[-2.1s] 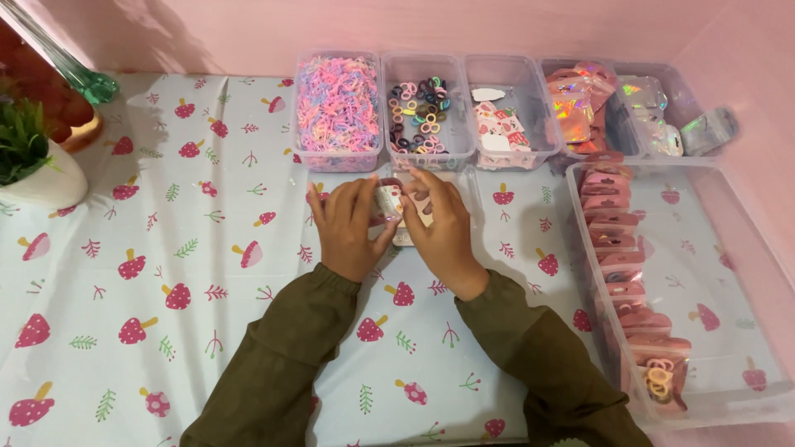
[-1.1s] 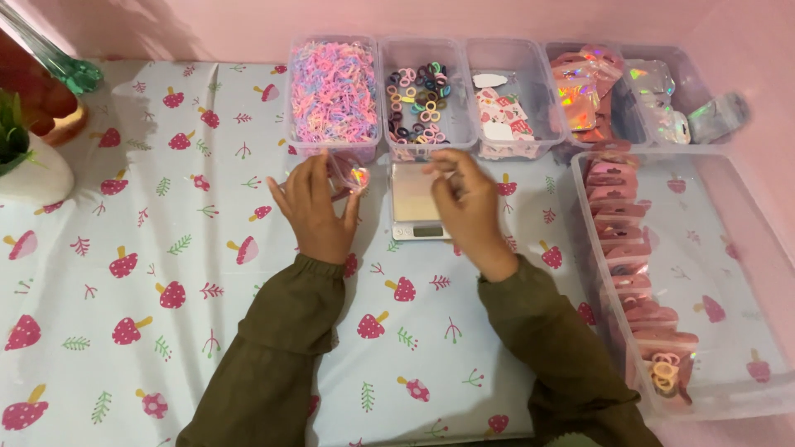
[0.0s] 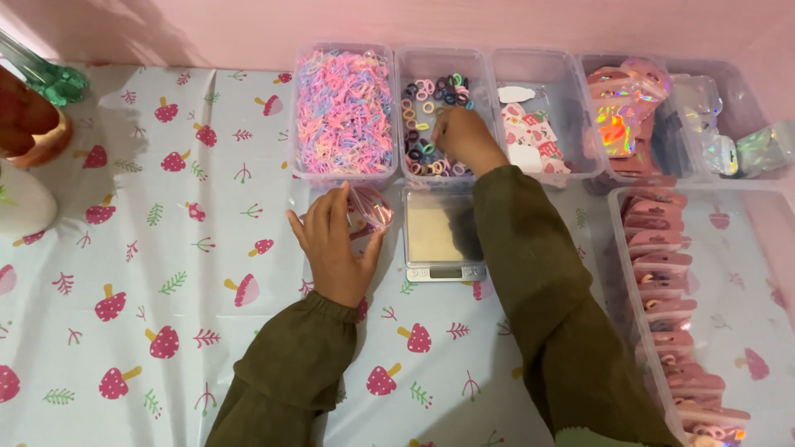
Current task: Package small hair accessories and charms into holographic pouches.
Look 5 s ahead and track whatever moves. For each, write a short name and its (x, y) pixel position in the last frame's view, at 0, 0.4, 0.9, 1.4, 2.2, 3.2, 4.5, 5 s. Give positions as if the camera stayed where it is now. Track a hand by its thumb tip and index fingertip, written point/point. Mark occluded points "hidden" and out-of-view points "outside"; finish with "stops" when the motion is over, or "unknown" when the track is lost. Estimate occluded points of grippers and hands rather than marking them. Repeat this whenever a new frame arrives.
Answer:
pink holographic pouch: (366, 211) (371, 217) (375, 221) (383, 225) (389, 223) (388, 236) (397, 247) (398, 249)
handful of small hair ties: (443, 128) (463, 114) (466, 131) (435, 189) (438, 212) (418, 234) hidden hidden
left hand: (380, 228)/(345, 185) (386, 233)/(352, 191) (388, 237)/(356, 195) (399, 247)/(361, 198) (398, 245)/(374, 200) (398, 257)/(374, 213) (412, 270)/(386, 218) (413, 271)/(387, 223)
right hand: (436, 140)/(432, 143) (471, 97)/(462, 96) (456, 116)/(460, 102) (413, 180)/(421, 158) (421, 186)/(425, 180) (409, 233)/(400, 203) (429, 215)/(421, 212) (433, 222)/(419, 207)

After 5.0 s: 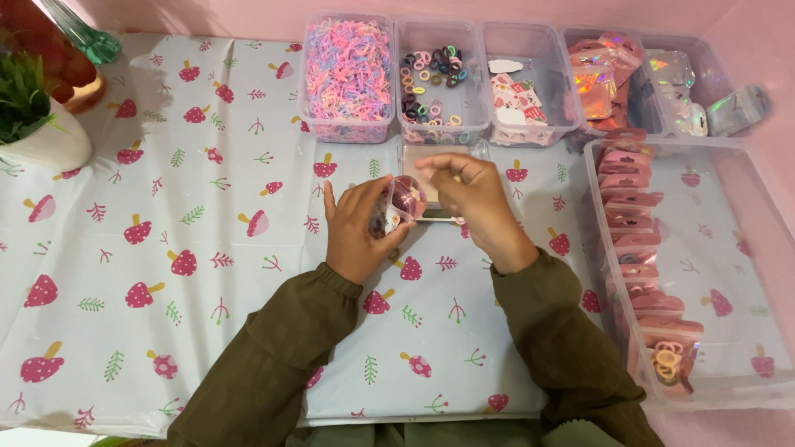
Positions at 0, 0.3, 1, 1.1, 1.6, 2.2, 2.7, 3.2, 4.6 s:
pink holographic pouch: (400, 205) (425, 223) (408, 211) (404, 209) (410, 212) (415, 218) (415, 216) (400, 197) (381, 191)
handful of small hair ties: hidden (457, 199) (466, 189) (465, 195) (430, 194) (460, 191) (422, 210) (402, 197) (381, 189)
left hand: (413, 227)/(390, 179) (435, 247)/(419, 196) (419, 236)/(399, 187) (416, 233)/(393, 183) (420, 236)/(400, 185) (422, 237)/(410, 196) (422, 238)/(409, 193) (405, 215)/(391, 177) (399, 212)/(363, 161)
right hand: (432, 175)/(420, 162) (456, 153)/(444, 147) (461, 169)/(449, 147) (454, 168)/(442, 153) (407, 186)/(404, 178) (454, 173)/(441, 151) (448, 167)/(444, 151) (449, 169)/(441, 158) (425, 164)/(423, 158)

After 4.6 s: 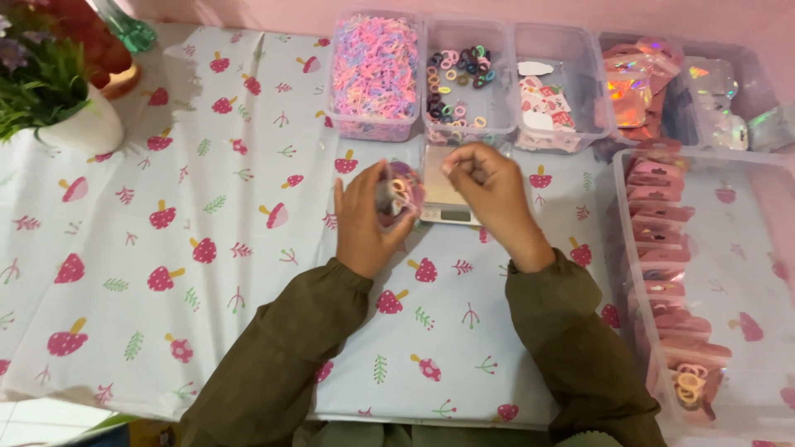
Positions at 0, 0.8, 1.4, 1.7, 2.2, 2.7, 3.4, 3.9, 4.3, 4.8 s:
pink holographic pouch: (400, 192) (356, 172) (364, 176) (377, 181) (389, 202) (408, 199) (410, 211) (414, 218) (417, 225) (414, 215)
handful of small hair ties: (400, 191) (357, 176) (363, 178) (376, 183) hidden hidden (409, 232) (416, 231) (418, 237) (414, 227)
green hair tie: hidden hidden hidden (394, 140) (397, 194) (405, 199) hidden hidden hidden (410, 202)
left hand: (416, 215)/(384, 162) (372, 189)/(339, 151) (383, 197)/(345, 155) (391, 200)/(360, 157) (405, 216)/(384, 177) (420, 220)/(393, 170) (407, 211)/(386, 171) (404, 207)/(400, 201) (404, 207)/(401, 200) (405, 196)/(399, 189)
right hand: (446, 169)/(444, 162) (461, 109)/(458, 94) (448, 106)/(450, 109) (412, 149)/(403, 140) (402, 206)/(398, 198) (407, 206)/(401, 205) (415, 202)/(433, 159) (415, 205)/(421, 177) (415, 207)/(422, 182) (421, 193)/(430, 178)

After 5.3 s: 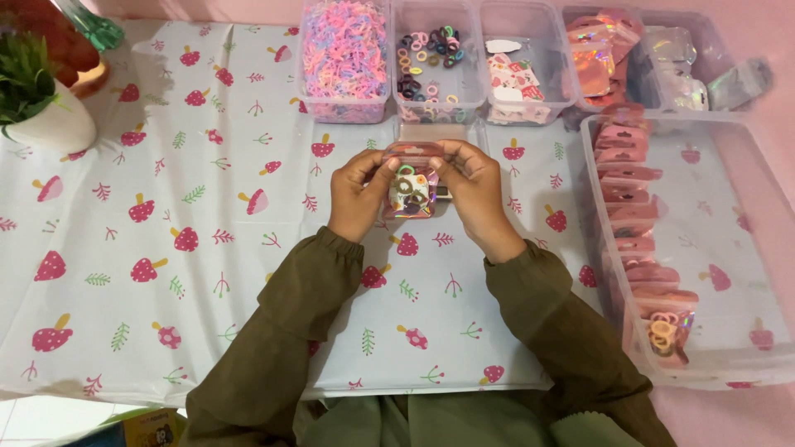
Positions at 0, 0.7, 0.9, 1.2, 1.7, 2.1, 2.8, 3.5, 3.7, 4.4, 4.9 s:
pink holographic pouch: (411, 181) (465, 176) (564, 182) (711, 285) (684, 340) (679, 337) (674, 328) stops
small printed thank-you card: (411, 190) (454, 184) (545, 189) hidden hidden hidden hidden hidden hidden hidden hidden
handful of small hair ties: (410, 194) (457, 191) (552, 197) (707, 289) hidden hidden (669, 334) stops
green hair tie: (406, 170) (457, 162) (559, 167) (704, 265) (680, 337) (671, 322) (668, 314) stops
left hand: (395, 160)/(397, 165) (332, 161)/(329, 148) (327, 163)/(330, 151) (337, 170)/(336, 160) stops
right hand: (429, 160)/(430, 146) (481, 154)/(482, 151) (583, 161)/(584, 150) (737, 255)/(728, 242) (669, 349)/(724, 274) (659, 332)/(700, 251) (706, 284)/(711, 245) (719, 174)/(669, 173) (727, 174)/(668, 169) (748, 111)/(673, 124) (721, 110)/(636, 122)

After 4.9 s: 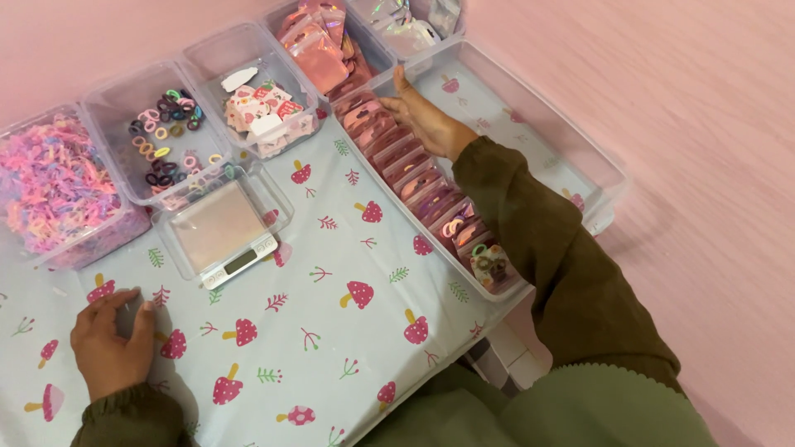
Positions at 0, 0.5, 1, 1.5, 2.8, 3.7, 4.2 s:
pink holographic pouch: (318, 60) (318, 60) (318, 60) (330, 69) (190, 274) (153, 277) (191, 286)
left hand: (146, 308)/(134, 293) (148, 306)/(137, 294) (148, 308)/(138, 294) (152, 318)/(137, 305) (190, 296)/(148, 277) (195, 290)/(72, 283) (230, 294)/(149, 260)
right hand: (406, 70)/(380, 98) (449, 42)/(443, 58) (377, 63)/(380, 52) (365, 68)/(358, 63) (154, 266)/(153, 267) (179, 263)/(179, 261) (171, 270)/(167, 280)

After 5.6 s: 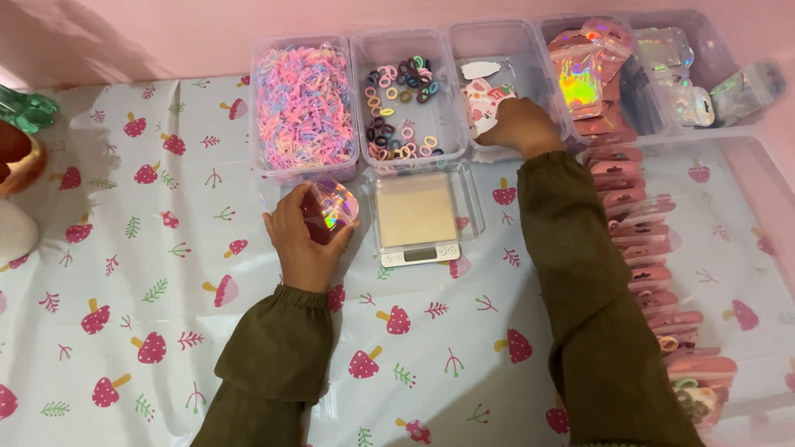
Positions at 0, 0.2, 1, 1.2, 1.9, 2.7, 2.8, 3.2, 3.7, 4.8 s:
pink holographic pouch: (329, 209) (328, 210) (347, 224) (349, 228) (349, 225) (355, 226) (353, 226) (290, 201) (299, 206) (303, 207)
small printed thank-you card: (488, 128) (494, 111) (374, 209) (363, 224) (342, 232) (299, 224) (294, 223) (275, 220) (286, 222) (289, 222)
left hand: (354, 225)/(309, 186) (354, 226)/(308, 186) (369, 239)/(336, 198) (373, 243)/(340, 203) (367, 232)/(332, 198) (372, 234)/(337, 202) (371, 235)/(334, 201) (322, 213)/(263, 186) (330, 215)/(273, 191) (330, 219)/(279, 191)
right hand: (475, 141)/(497, 123) (481, 125)/(512, 99) (386, 199)/(383, 187) (374, 213)/(383, 184) (377, 234)/(368, 206) (361, 247)/(359, 214) (364, 244)/(361, 214) (418, 191)/(412, 166) (405, 126)/(405, 97) (414, 83)/(414, 78)

